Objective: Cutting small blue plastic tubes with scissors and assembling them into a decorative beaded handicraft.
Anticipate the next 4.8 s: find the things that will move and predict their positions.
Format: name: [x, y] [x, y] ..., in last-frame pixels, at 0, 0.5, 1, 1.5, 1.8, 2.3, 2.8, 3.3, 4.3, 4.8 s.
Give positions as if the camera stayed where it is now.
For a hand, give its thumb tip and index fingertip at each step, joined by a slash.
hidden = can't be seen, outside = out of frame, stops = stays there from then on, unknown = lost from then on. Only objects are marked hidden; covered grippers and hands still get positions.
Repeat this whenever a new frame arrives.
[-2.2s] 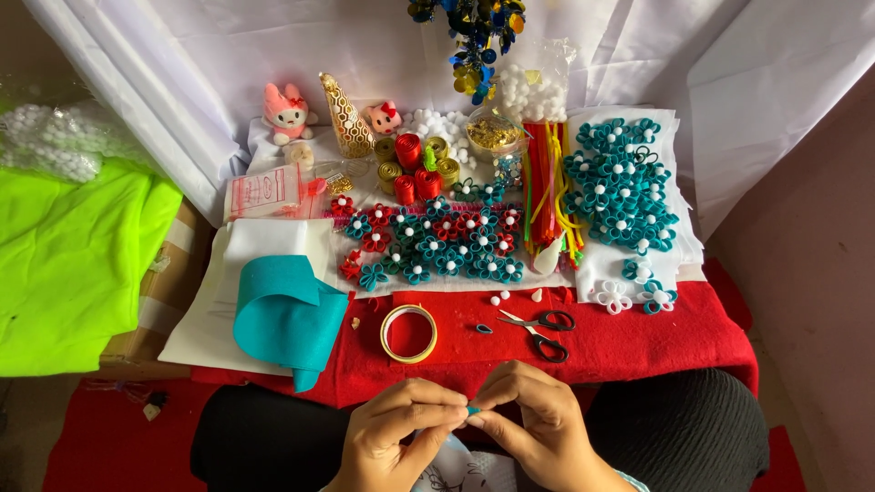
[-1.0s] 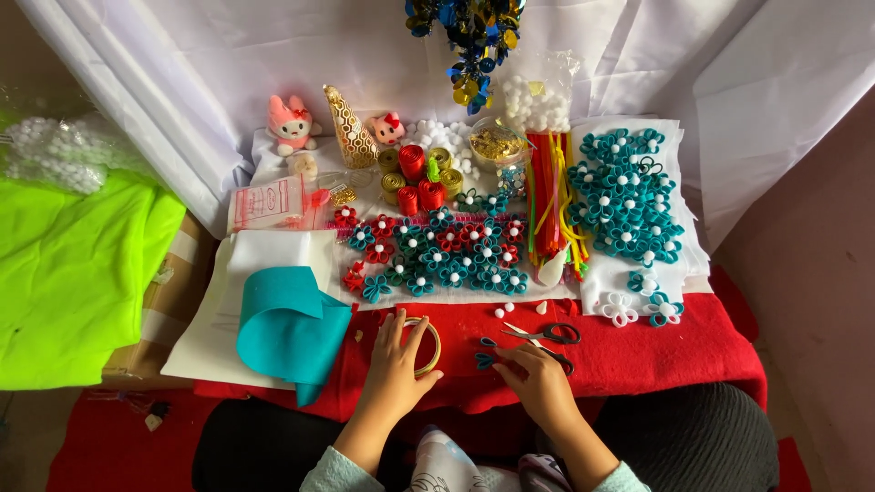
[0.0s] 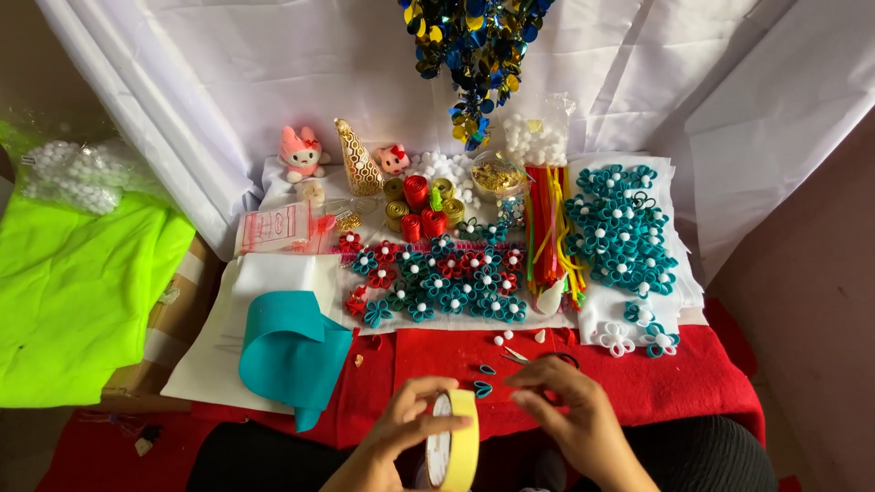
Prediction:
roll of yellow double-sided tape: [453, 440] [462, 453] [468, 444] [465, 450] [451, 457] [435, 459] [447, 483] [450, 484] [455, 483] [459, 472]
small black-handled scissors: [544, 364] [544, 364] [544, 364] [544, 364] [544, 364] [553, 384] [542, 469] [534, 468] stops
left hand: [452, 487]/[469, 432] [464, 482]/[481, 440] [464, 467]/[475, 437] [454, 461]/[472, 404] outside/[456, 396] outside/[440, 391] outside/[473, 423] outside/[451, 390] [438, 463]/[448, 393] [376, 490]/[446, 389]
right hand: [515, 400]/[510, 391] [478, 416]/[481, 407] [485, 411]/[487, 402] [481, 413]/[482, 403] [530, 375]/[526, 356] [568, 409]/[574, 382] outside outside outside outside

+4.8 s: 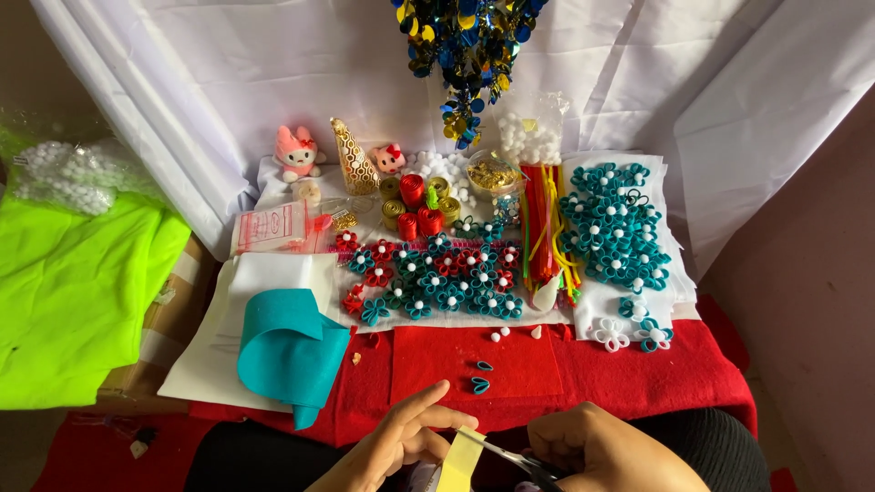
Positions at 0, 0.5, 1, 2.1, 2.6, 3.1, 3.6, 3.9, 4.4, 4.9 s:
roll of yellow double-sided tape: [455, 469] [426, 407] [412, 375] [404, 365] stops
small black-handled scissors: [528, 465] [537, 397] [525, 417] [484, 418] [486, 417] [486, 414] [543, 370] stops
small snippet of tape: hidden [428, 327] [453, 328] [458, 359] [464, 355] [458, 353] [436, 352] [441, 360] [465, 376] [455, 382]
left hand: [373, 488]/[442, 387] [442, 430]/[425, 312] [424, 381]/[431, 322] [417, 425]/[426, 354] [417, 424]/[426, 347] [419, 428]/[425, 350] [415, 422]/[413, 355] [420, 423]/[417, 360] [447, 430]/[435, 376] [448, 419]/[426, 377]
right hand: [540, 489]/[560, 489] [529, 433]/[538, 391] [513, 440]/[515, 431] [470, 447]/[482, 450] [474, 443]/[485, 449] [468, 444]/[494, 445] [545, 393]/[552, 359] [557, 387]/[556, 353] [475, 426]/[466, 375] [468, 440]/[458, 391]

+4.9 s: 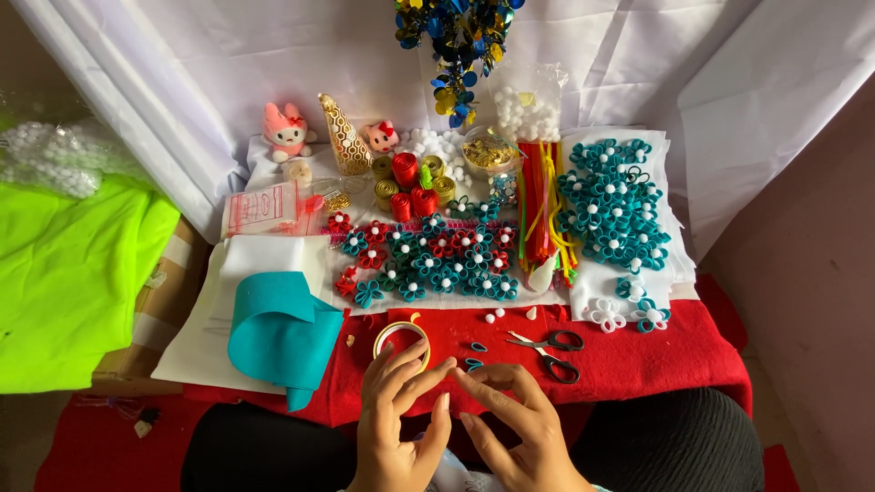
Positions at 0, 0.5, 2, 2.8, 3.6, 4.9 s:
small snippet of tape: [453, 366] [444, 379] [475, 390] [469, 393] [453, 386] [513, 369]
left hand: [446, 403]/[422, 362] [438, 393]/[408, 362] [467, 424]/[464, 403] [453, 405]/[464, 398] [444, 396]/[449, 391] [481, 384]/[478, 348]
right hand: [467, 425]/[456, 376] [455, 433]/[444, 389] [482, 400]/[477, 399] [485, 399]/[477, 396] [475, 395]/[471, 395] [523, 379]/[522, 379]

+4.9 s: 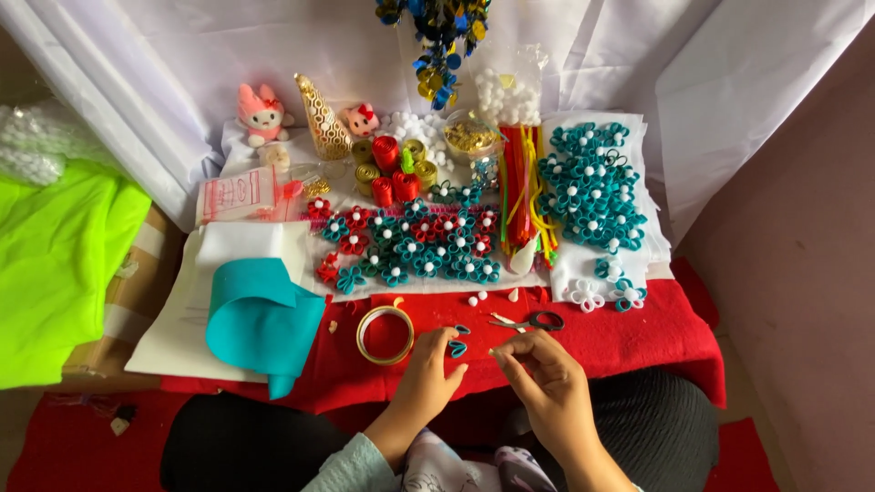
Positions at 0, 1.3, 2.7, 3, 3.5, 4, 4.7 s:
joined teal petal loops: [457, 348] [406, 364] [420, 376] [420, 376] [419, 377] [423, 373] [411, 349]
small snippet of tape: [491, 351] [441, 378] [433, 374] [434, 373] [432, 377] [433, 378] [417, 354]
left hand: [462, 368]/[458, 333] [418, 376]/[413, 364] [430, 390]/[432, 373] [431, 387]/[431, 370] [424, 389]/[424, 372] [423, 384]/[426, 371] [408, 361]/[410, 347]
right hand: [500, 360]/[500, 360] [455, 384]/[451, 381] [452, 384]/[447, 372] [453, 384]/[449, 372] [448, 393]/[442, 374] [450, 382]/[446, 379] [469, 339]/[469, 327]

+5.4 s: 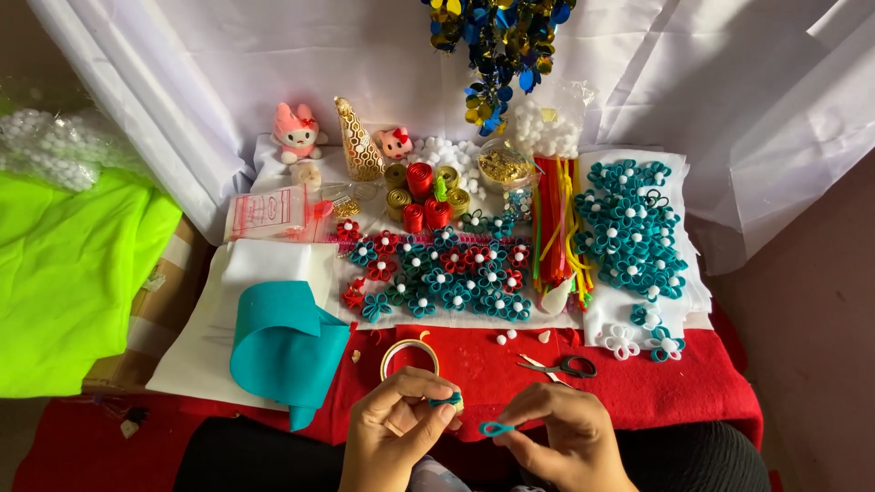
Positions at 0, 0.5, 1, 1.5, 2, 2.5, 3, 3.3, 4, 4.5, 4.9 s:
joined teal petal loops: [446, 400] [466, 419] [471, 430] [475, 439] [476, 461] [475, 418] [471, 376] [472, 374] [472, 377] [468, 397] [468, 397]
single teal petal loop: [498, 429] [471, 456] [469, 453] [465, 456] [473, 471] hidden hidden hidden hidden hidden hidden
small snippet of tape: hidden hidden hidden hidden hidden hidden [523, 359] [526, 356] [519, 364] [489, 429] [482, 457]
left hand: [451, 412]/[446, 397] [455, 441]/[458, 416] [456, 450]/[461, 424] [469, 482]/[469, 438] [464, 477]/[471, 464] [463, 433]/[460, 426] [466, 383]/[465, 377] [465, 379]/[466, 377] [469, 384]/[471, 374] [482, 443]/[483, 436] [470, 456]/[491, 458]
right hand: [504, 444]/[506, 432] [488, 467]/[496, 460] [485, 456]/[496, 452] [483, 454]/[495, 451] [482, 481]/[483, 450] [481, 434]/[477, 422] [531, 365]/[530, 354] [528, 361]/[530, 352] [531, 379]/[524, 369] [509, 457]/[497, 436] outside/[495, 478]

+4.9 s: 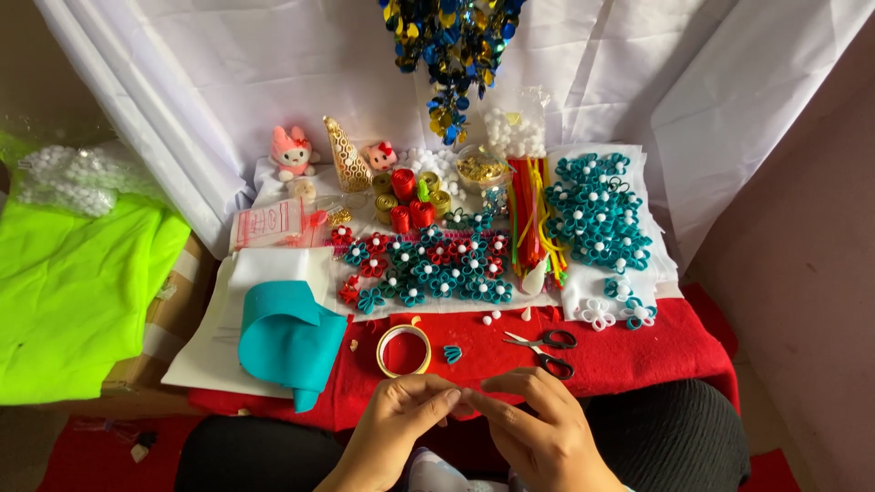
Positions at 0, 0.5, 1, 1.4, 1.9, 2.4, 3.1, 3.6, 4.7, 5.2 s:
small snippet of tape: [462, 392] [468, 401] [467, 410] [465, 406] [459, 406] [457, 403] [462, 411] [459, 414] [471, 412] [483, 440]
left hand: [454, 397]/[473, 400] [455, 413]/[466, 409] [462, 424]/[464, 413] [457, 422]/[462, 413] [454, 420]/[457, 407] [451, 418]/[455, 405] [456, 420]/[457, 407] [454, 426]/[454, 420] [435, 436]/[452, 427] [437, 433]/[454, 414]
right hand: [491, 421]/[470, 398] [489, 422]/[479, 408] [484, 418]/[476, 410] [480, 423]/[472, 406] [468, 425]/[467, 410] [466, 422]/[467, 408] [477, 418]/[473, 415] [475, 420]/[472, 417] [482, 422]/[479, 418] [492, 443]/[490, 442]

